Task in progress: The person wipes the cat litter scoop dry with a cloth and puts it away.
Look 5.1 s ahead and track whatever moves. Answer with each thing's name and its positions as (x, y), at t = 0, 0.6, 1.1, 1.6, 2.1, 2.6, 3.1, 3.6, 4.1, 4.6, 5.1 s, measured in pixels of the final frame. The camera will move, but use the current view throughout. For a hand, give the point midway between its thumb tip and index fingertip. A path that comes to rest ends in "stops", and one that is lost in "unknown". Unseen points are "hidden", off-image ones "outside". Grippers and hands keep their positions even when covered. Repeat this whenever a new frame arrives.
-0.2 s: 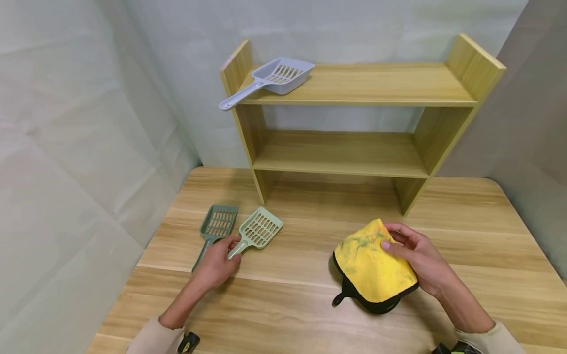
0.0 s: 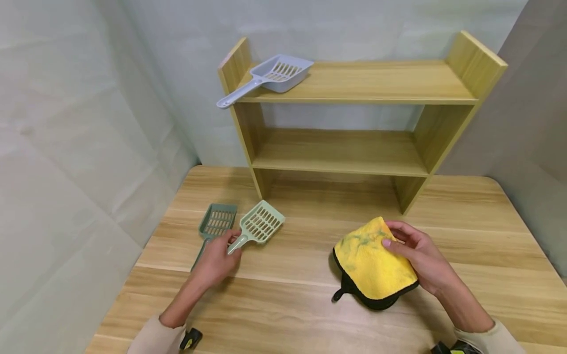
light green litter scoop: (257, 227) (284, 213) (309, 211) (319, 212) (326, 221) (327, 223) (326, 226) (326, 227) (323, 222) (325, 226) (326, 232)
yellow cloth with black trim: (375, 263) (372, 257) (370, 255) (365, 253) (358, 246) (355, 243) (350, 247) (351, 248) (359, 242) (354, 247) (351, 253)
left hand: (230, 242) (258, 223) (283, 218) (294, 219) (308, 229) (309, 232) (314, 229) (314, 232) (301, 228) (307, 232) (316, 236)
right hand: (372, 236) (369, 230) (367, 223) (360, 219) (351, 212) (348, 214) (334, 217) (340, 218) (351, 214) (341, 219) (333, 224)

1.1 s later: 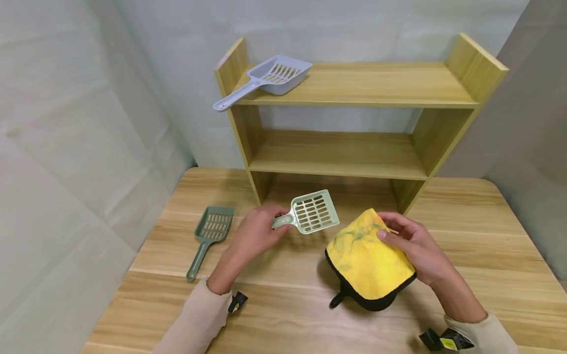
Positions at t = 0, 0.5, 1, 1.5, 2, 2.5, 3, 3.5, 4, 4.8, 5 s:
light green litter scoop: (307, 214) (317, 216) (325, 225) (325, 226) (324, 229) (325, 230) (321, 226) (324, 230) (325, 235) (323, 225) (323, 226)
yellow cloth with black trim: (369, 259) (364, 257) (357, 250) (354, 247) (349, 250) (350, 252) (358, 245) (353, 250) (350, 256) (361, 249) (360, 250)
left hand: (281, 221) (293, 222) (306, 232) (308, 236) (313, 232) (312, 236) (300, 231) (305, 235) (314, 240) (301, 231) (301, 231)
right hand: (366, 226) (360, 222) (350, 216) (346, 217) (333, 220) (338, 221) (349, 217) (339, 222) (332, 227) (351, 219) (348, 221)

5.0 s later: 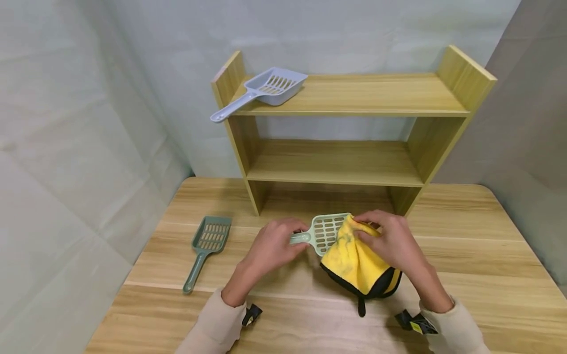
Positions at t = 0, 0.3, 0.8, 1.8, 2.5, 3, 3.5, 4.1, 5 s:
light green litter scoop: (322, 234) (324, 237) (323, 240) (321, 228) (322, 230) (311, 225) (291, 227) (313, 234) (327, 222)
yellow cloth with black trim: (359, 258) (352, 262) (348, 266) (347, 263) (349, 263) (361, 251) (366, 248) (354, 251) (341, 254)
left hand: (299, 239) (304, 243) (310, 245) (300, 236) (301, 238) (286, 232) (266, 235) (286, 241) (301, 231)
right hand: (346, 229) (337, 234) (332, 237) (335, 232) (337, 234) (353, 223) (356, 219) (344, 219) (342, 218)

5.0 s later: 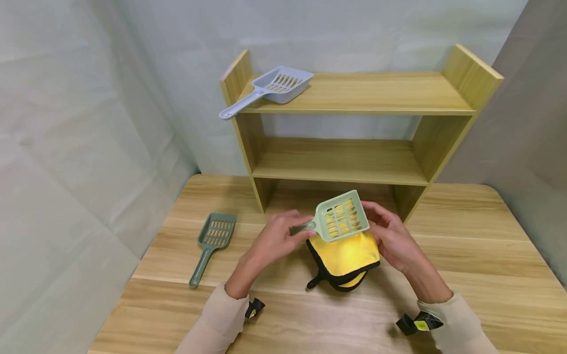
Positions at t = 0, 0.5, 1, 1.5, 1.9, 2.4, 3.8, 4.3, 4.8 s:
light green litter scoop: (332, 219) (327, 227) (323, 230) (325, 229) (333, 228) (340, 227) (331, 229) (329, 228) (319, 228)
yellow cloth with black trim: (346, 251) (355, 253) (364, 251) (364, 251) (355, 256) (346, 259) (350, 263) (346, 264) (355, 260)
left hand: (306, 228) (299, 231) (295, 233) (296, 233) (303, 234) (310, 234) (302, 235) (299, 236) (290, 235)
right hand: (347, 215) (354, 218) (362, 218) (361, 216) (354, 216) (351, 219) (349, 226) (347, 230) (357, 229)

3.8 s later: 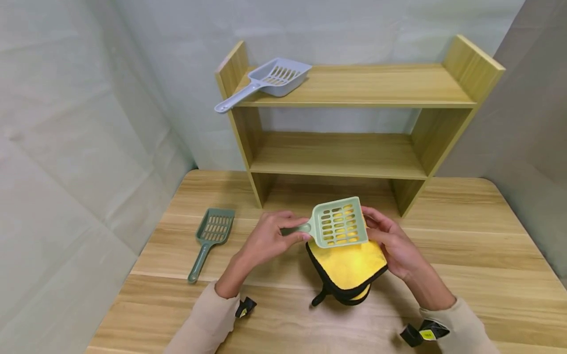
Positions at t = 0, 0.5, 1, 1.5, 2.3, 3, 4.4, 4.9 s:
light green litter scoop: (330, 224) (327, 223) (317, 223) (328, 219) (318, 224) (317, 240) stops
yellow cloth with black trim: (348, 258) (344, 259) (354, 255) (341, 263) (352, 256) (363, 248) stops
left hand: (301, 231) (297, 231) (289, 230) (299, 227) (290, 232) (290, 242) stops
right hand: (347, 221) (345, 225) (355, 224) (342, 230) (353, 226) (359, 220) (353, 225) (354, 224)

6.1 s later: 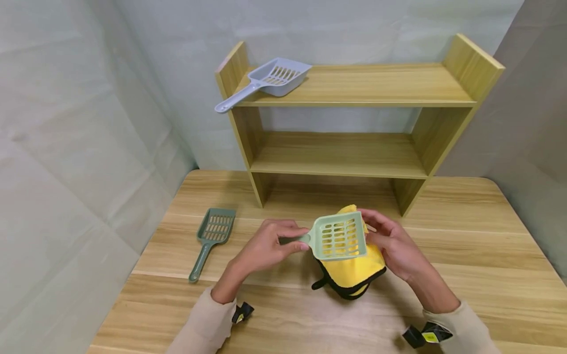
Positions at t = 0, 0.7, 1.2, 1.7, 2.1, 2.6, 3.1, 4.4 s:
light green litter scoop: (330, 237) (311, 222) (310, 215) (323, 209) (324, 208) (316, 215) (323, 210) hidden
yellow cloth with black trim: (353, 264) (352, 257) (351, 256) (340, 256) (334, 261) (346, 256) (327, 264) hidden
left hand: (300, 241) (283, 228) (283, 222) (295, 218) (296, 217) (288, 222) (295, 221) unknown
right hand: (347, 225) (351, 230) (351, 232) (341, 236) (334, 238) (351, 230) (334, 236) unknown

